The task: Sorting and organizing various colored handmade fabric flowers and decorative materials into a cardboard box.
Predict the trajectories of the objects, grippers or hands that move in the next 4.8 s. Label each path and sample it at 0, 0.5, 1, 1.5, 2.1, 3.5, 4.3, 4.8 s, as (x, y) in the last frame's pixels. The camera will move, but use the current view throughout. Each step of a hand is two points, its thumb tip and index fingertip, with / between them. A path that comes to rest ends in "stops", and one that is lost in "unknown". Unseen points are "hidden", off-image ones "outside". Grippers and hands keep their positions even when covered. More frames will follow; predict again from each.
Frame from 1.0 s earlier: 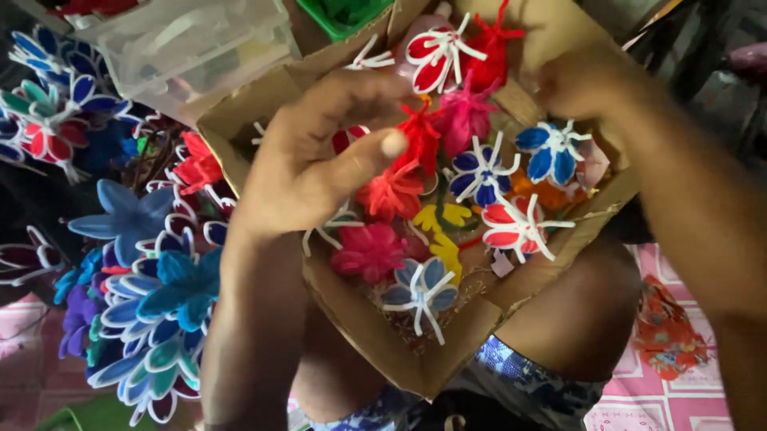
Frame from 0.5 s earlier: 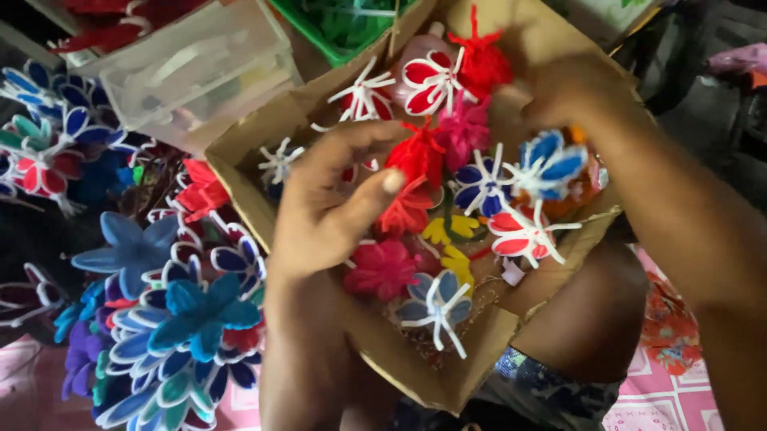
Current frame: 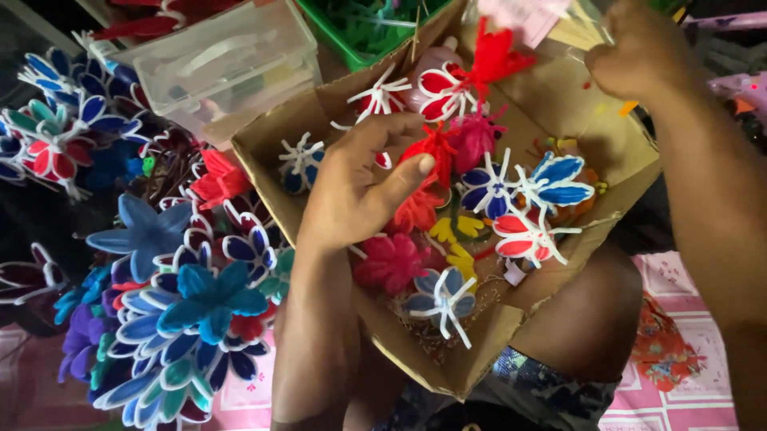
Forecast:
clear plastic bag with pink label: (539, 17) (509, 17) (283, 87) (327, 87) (559, 80) outside hidden hidden
bundle of wooden sticks: (580, 26) (557, 35) (336, 104) (427, 133) (541, 119) (579, 123) (426, 372) (720, 160)
left hand: (426, 160)/(423, 121) (410, 140)/(406, 108) (365, 119)/(375, 108) (396, 117)/(424, 125) (569, 94)/(567, 105) outside (526, 387)/(528, 354) (682, 165)/(694, 148)
right hand: (603, 55)/(612, 49) (586, 66)/(593, 44) (426, 144)/(420, 119) (464, 207)/(458, 174) (516, 196)/(526, 150) (557, 186)/(558, 189) (463, 332)/(442, 310) (749, 206)/outside

